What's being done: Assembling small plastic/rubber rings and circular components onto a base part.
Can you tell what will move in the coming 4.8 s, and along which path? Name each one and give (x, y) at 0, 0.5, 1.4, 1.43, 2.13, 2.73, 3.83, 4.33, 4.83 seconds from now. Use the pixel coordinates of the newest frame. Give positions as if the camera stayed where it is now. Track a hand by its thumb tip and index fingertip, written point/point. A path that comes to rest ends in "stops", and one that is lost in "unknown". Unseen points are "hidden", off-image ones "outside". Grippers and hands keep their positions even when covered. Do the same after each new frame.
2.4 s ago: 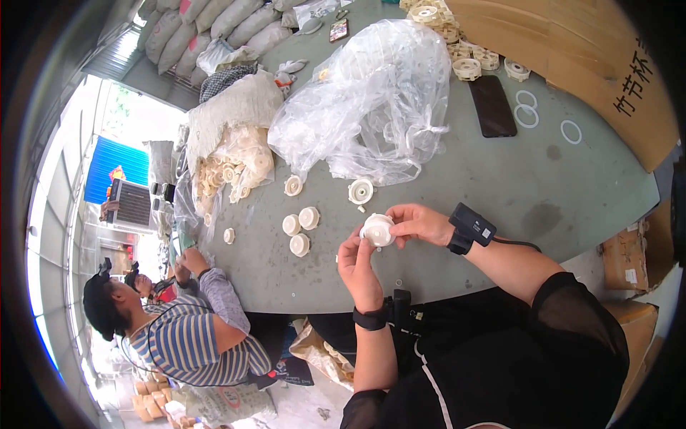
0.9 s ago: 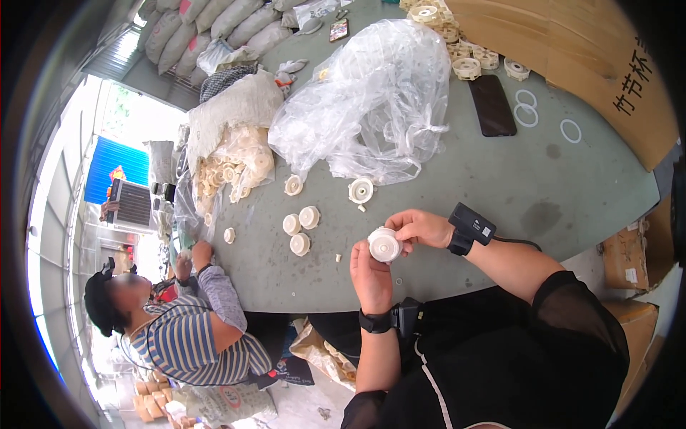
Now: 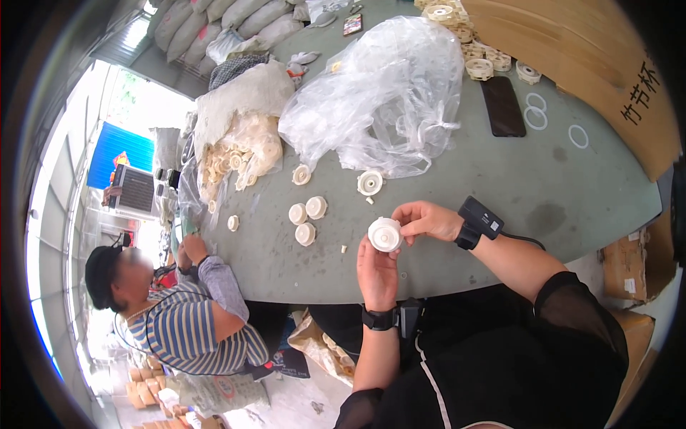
cream plastic lid: (385, 234) (292, 334) hidden hidden hidden hidden hidden hidden hidden
cream plastic lid: (305, 234) (305, 234) (325, 227) (338, 224) (410, 190) (405, 191) (404, 193) (406, 197) (405, 207)
large clear plastic bag: (375, 97) (375, 97) (375, 97) (375, 97) (375, 97) (383, 93) (385, 89) (390, 88) (391, 83)
left hand: (367, 242)/(376, 228) (287, 337)/(288, 333) (331, 236)/(314, 223) (344, 235)/(327, 219) (382, 170)/(383, 152) (355, 162)/(348, 157) (375, 158)/(378, 144) (386, 119)/(385, 114) (374, 110)/(381, 107)
right hand: (402, 231)/(391, 228) (404, 212)/(396, 217) (400, 215)/(394, 221) (399, 214)/(393, 220) (423, 177)/(410, 181) (418, 183)/(409, 184) (415, 183)/(405, 186) (416, 184)/(407, 188) (413, 193)/(399, 196)

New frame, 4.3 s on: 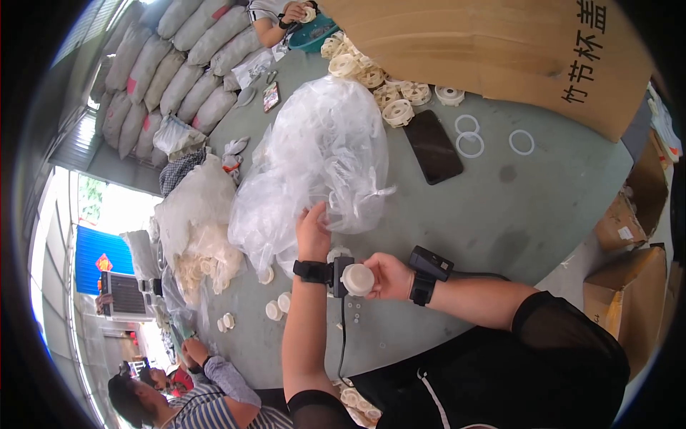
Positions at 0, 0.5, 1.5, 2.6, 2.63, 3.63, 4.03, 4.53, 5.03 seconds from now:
cream plastic lid: (358, 280) (360, 292) (366, 290) (360, 283) (360, 283) (356, 269) (348, 273) (338, 301) (339, 298)
left hand: (320, 204)/(320, 196) (302, 207)/(309, 200) (357, 170)/(363, 156) (350, 149)/(350, 148) (350, 153)/(351, 152) (358, 293)/(358, 276) (351, 307)/(348, 302) (343, 314)/(324, 303) (341, 314)/(340, 302)
right hand: (366, 263)/(358, 269) (364, 274)/(352, 281) (368, 275)/(352, 283) (361, 270)/(348, 274) (361, 270)/(348, 273) (372, 243)/(357, 253) (366, 248)/(358, 253) (356, 288)/(351, 288) (358, 285)/(351, 287)

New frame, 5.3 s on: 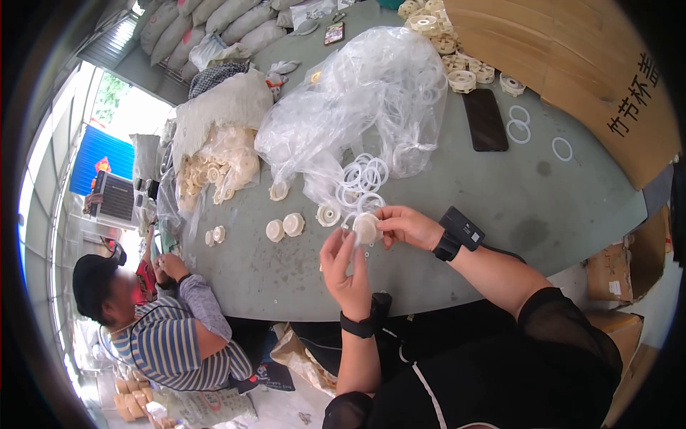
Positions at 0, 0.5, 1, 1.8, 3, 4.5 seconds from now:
cream plastic lid: (367, 227) (368, 228) (365, 240) (365, 258) hidden hidden
cream plastic lid: (275, 231) (275, 231) (275, 231) (275, 231) (275, 231) (378, 198)
white rubber ring: (359, 232) (367, 231) (365, 243) (364, 260) hidden hidden
left hand: (350, 250)/(346, 236) (371, 250)/(363, 234) (348, 252)/(350, 247) (339, 248)/(359, 243) (271, 277)/(264, 267) (376, 230)/(373, 225)
right hand: (378, 222)/(372, 225) (379, 227)/(371, 226) (381, 242)/(371, 238) (379, 255)/(370, 255) (394, 217)/(380, 217) (396, 189)/(375, 189)

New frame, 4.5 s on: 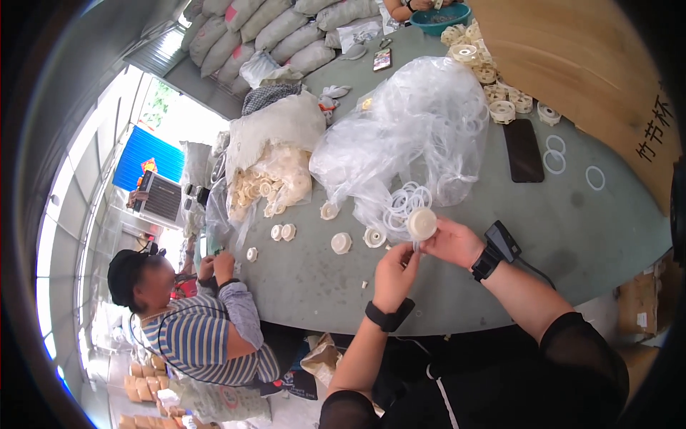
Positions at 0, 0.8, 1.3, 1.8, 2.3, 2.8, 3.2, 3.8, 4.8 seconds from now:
cream plastic lid: (422, 224) (412, 235) (404, 251) (402, 255) (407, 254) (407, 258) (412, 277) (408, 269) hidden
white rubber ring: (415, 246) (395, 257) (406, 255) (403, 257) (408, 256) (408, 260) (414, 280) (408, 273) hidden
white rubber ring: hidden (427, 261) (428, 266) (430, 271) (432, 272) (432, 274) (433, 276) (434, 280) (434, 267)
left hand: (418, 254)/(416, 249) (383, 264)/(384, 261) (393, 264)/(393, 262) (386, 264)/(387, 264) (403, 270)/(398, 268) (399, 270)/(398, 262) (390, 271)/(407, 271) (396, 286)/(402, 270) (346, 258)/(333, 243)
right hand: (439, 217)/(420, 216) (430, 231)/(412, 230) (419, 248)/(406, 245) (418, 261)/(403, 251) (420, 260)/(405, 248) (421, 259)/(407, 254) (418, 258)/(416, 270) (423, 257)/(410, 260) (433, 233)/(420, 237)

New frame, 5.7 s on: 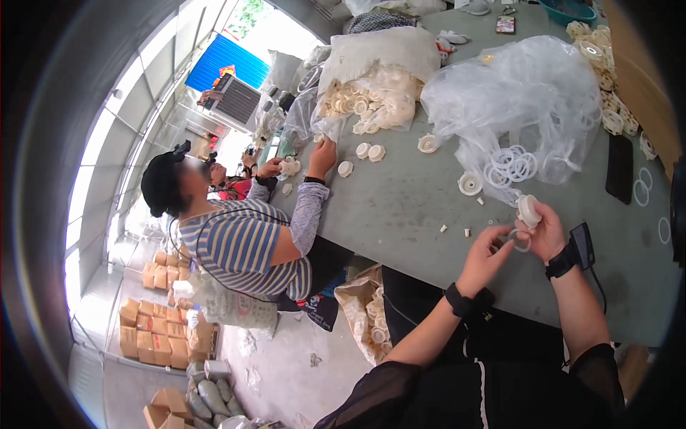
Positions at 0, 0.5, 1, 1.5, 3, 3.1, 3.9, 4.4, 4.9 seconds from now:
cream plastic lid: (527, 210) (521, 214) (529, 204) (504, 223) (495, 237) (494, 238) (505, 234) (434, 266) hidden
white rubber ring: (519, 240) (515, 248) (488, 226) (500, 224) (492, 237) (491, 238) (509, 234) (440, 264) hidden
left hand: (511, 244)/(510, 231) (505, 247)/(505, 245) (481, 233)/(482, 226) (488, 236)/(482, 217) (479, 238)/(486, 228) (479, 239)/(487, 229) (495, 245)/(500, 234) (415, 252)/(423, 253) (352, 281)/(352, 279)
right hand: (537, 202)/(524, 203) (532, 205)/(518, 203) (540, 201)/(526, 196) (514, 213)/(495, 212) (506, 229)/(491, 226) (506, 228)/(491, 226) (522, 222)/(509, 223) (506, 251)/(495, 244) (507, 234)/(495, 234)

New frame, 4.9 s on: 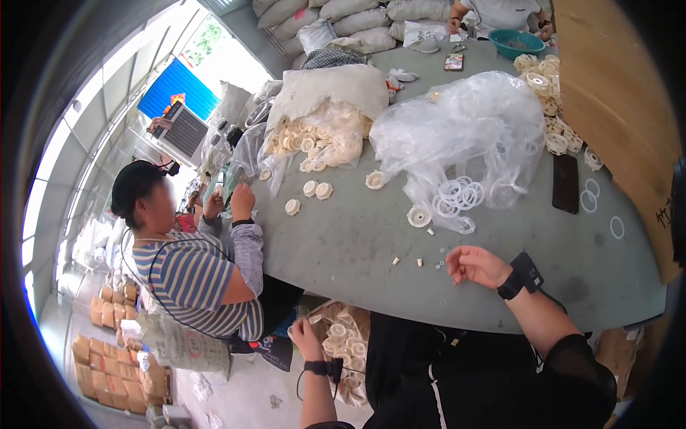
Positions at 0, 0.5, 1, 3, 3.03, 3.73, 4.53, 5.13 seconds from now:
cream plastic lid: (324, 191) (325, 188) (371, 212) stops
cream plastic lid: (310, 189) (311, 185) (364, 193) (483, 216) (482, 216) (461, 238) (458, 259) (460, 276)
white rubber ring: hidden hidden hidden (456, 234) (455, 235) (446, 243) (465, 255) (471, 272)
left hand: (307, 319)/(306, 318) (342, 207)/(324, 186) (376, 229)/(373, 206) (444, 238)/(444, 234) (443, 239)/(443, 236) (430, 248)/(433, 248) (447, 255)/(454, 249) (453, 261)/(464, 266)
right hand: (462, 259)/(449, 261) (472, 257)/(460, 263) (476, 253)/(463, 260) (488, 219)/(480, 220) (488, 219)/(479, 219) (464, 242)/(455, 241) (475, 246)/(460, 245) (471, 250)/(468, 260)

